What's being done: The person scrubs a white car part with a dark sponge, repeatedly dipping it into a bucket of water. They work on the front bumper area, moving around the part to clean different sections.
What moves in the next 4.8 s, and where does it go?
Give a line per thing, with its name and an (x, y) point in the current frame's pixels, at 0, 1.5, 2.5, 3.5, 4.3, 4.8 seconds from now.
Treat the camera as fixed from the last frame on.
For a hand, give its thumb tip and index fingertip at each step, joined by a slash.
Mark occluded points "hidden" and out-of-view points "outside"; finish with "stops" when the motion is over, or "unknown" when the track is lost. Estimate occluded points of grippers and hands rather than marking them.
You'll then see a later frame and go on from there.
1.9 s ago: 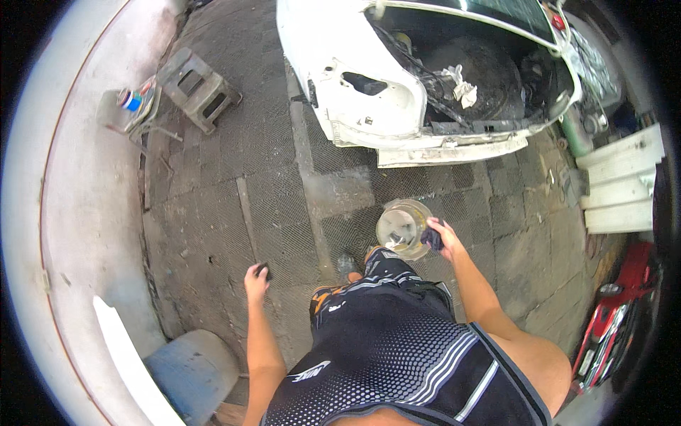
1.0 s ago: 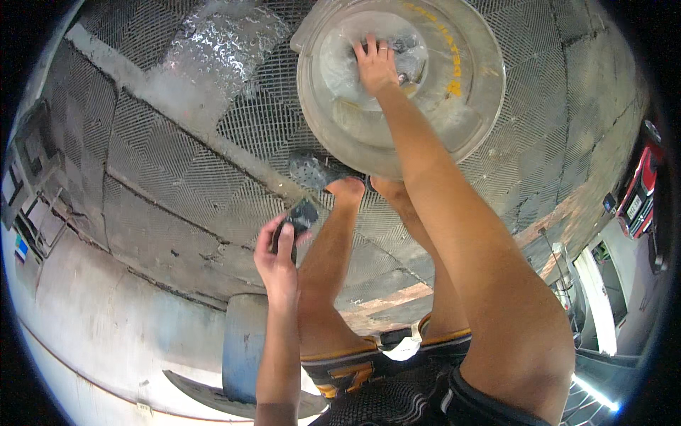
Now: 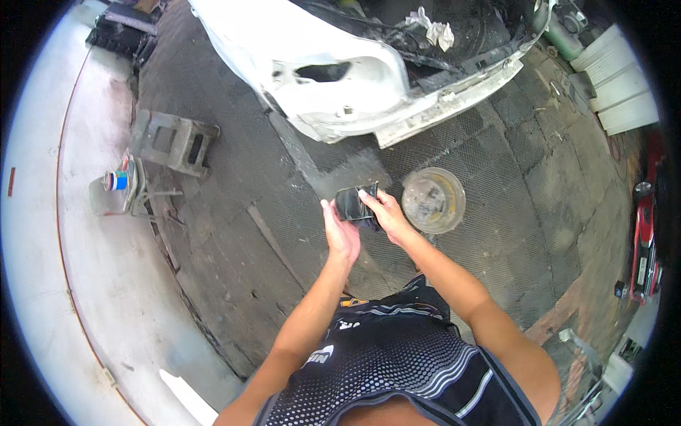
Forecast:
dark navy cloth: (371, 223) (297, 94) (318, 29) (308, 25) (302, 5) (287, 10)
black sandpaper piece: (355, 202) (313, 122) (292, 98) hidden hidden hidden
left hand: (322, 203)/(346, 192) (294, 113)/(307, 97) (324, 38)/(343, 26) (311, 20)/(334, 12) outside (283, 13)/outside
right hand: (361, 196)/(357, 196) (304, 119)/(321, 121) (283, 98)/(304, 103) (339, 132)/(354, 139) (331, 130)/(338, 135) (332, 134)/(336, 133)

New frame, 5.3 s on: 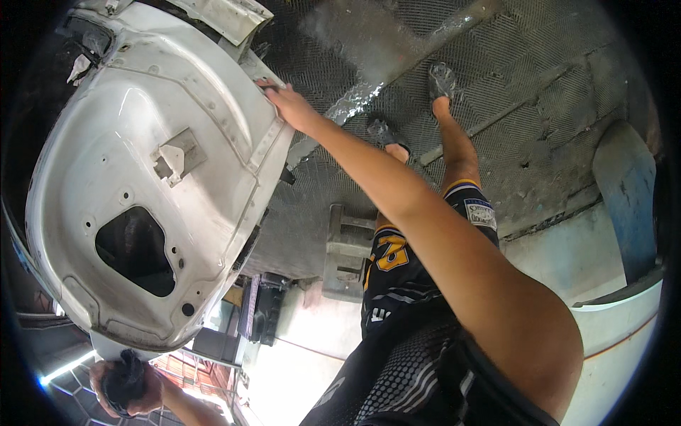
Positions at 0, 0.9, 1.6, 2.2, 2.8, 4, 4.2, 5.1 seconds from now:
dark navy cloth: (124, 382) hidden hidden (130, 379) (131, 378) (310, 232) (316, 243) (340, 229)
black sandpaper piece: (266, 85) (249, 86) (245, 74) (243, 60) (288, 74) (456, 72) (542, 92) (572, 178)
left hand: (126, 404)/(94, 381) (130, 379)/(107, 367) (121, 360)/(103, 354) (125, 360)/(110, 359) (123, 362)/(110, 368) (319, 232)/(298, 226) (330, 238)/(307, 231) (343, 229)/(327, 221)
right hand: (273, 97)/(264, 91) (248, 92)/(240, 87) (247, 83)/(238, 86) (237, 53)/(240, 65) (283, 78)/(284, 69) (459, 80)/(453, 67) (546, 99)/(545, 88) (570, 177)/(573, 167)

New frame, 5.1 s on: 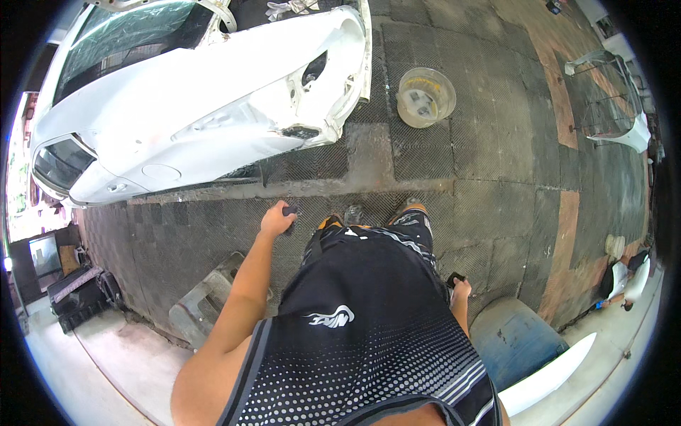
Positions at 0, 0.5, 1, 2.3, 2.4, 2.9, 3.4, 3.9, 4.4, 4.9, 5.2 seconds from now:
dark navy cloth: (289, 217) (314, 225) (414, 167) (490, 17) (493, 15) (484, 8) outside (431, 21) (345, 68) (313, 122) (324, 76)
black sandpaper piece: (454, 280) (484, 260) (532, 234) (488, 3) outside outside outside (425, 67) (513, 141) (511, 178) (500, 169)
left hand: (296, 215)/(285, 207) (323, 222)/(309, 212) (416, 163)/(398, 162) (485, 2)/outside (488, 0)/outside outside outside (425, 63)/(424, 69) (515, 146)/(516, 149) (515, 178)/(516, 180) (505, 172)/(507, 173)
right hand: (454, 277)/(457, 274) (486, 257)/(489, 256) (531, 230)/(531, 230) (491, 2)/outside outside outside outside/(443, 3) (420, 2)/(418, 18) (354, 70)/(338, 72) (327, 104)/(310, 117) (346, 69)/(324, 69)

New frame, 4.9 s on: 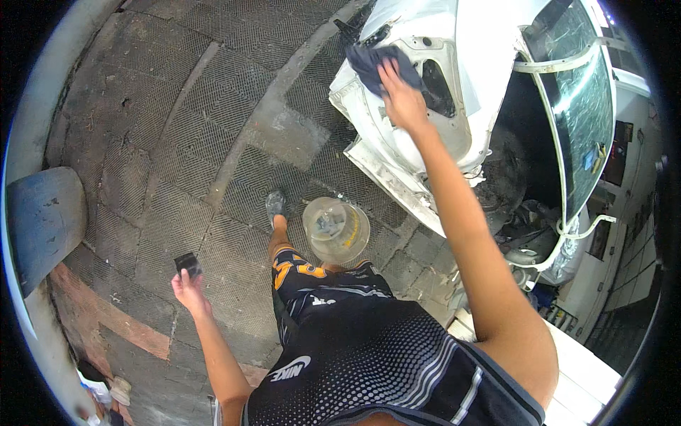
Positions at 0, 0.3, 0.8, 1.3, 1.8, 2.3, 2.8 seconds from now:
dark navy cloth: (379, 67) (411, 118) (367, 84) (382, 80) (359, 89) (374, 130) (338, 98)
black sandpaper piece: (188, 265) (203, 257) (199, 260) (207, 261) (208, 269) (215, 273) (213, 303)
left hand: (186, 269)/(184, 271) (197, 261)/(195, 264) (194, 265)/(192, 270) (198, 261)/(197, 265) (200, 270)/(197, 272) (207, 275)/(205, 276) (205, 302)/(204, 303)
right hand: (385, 93)/(385, 69) (404, 142)/(417, 123) (371, 107)/(369, 95) (386, 96)/(382, 82) (364, 119)/(361, 101) (383, 154)/(376, 138) (345, 123)/(345, 117)

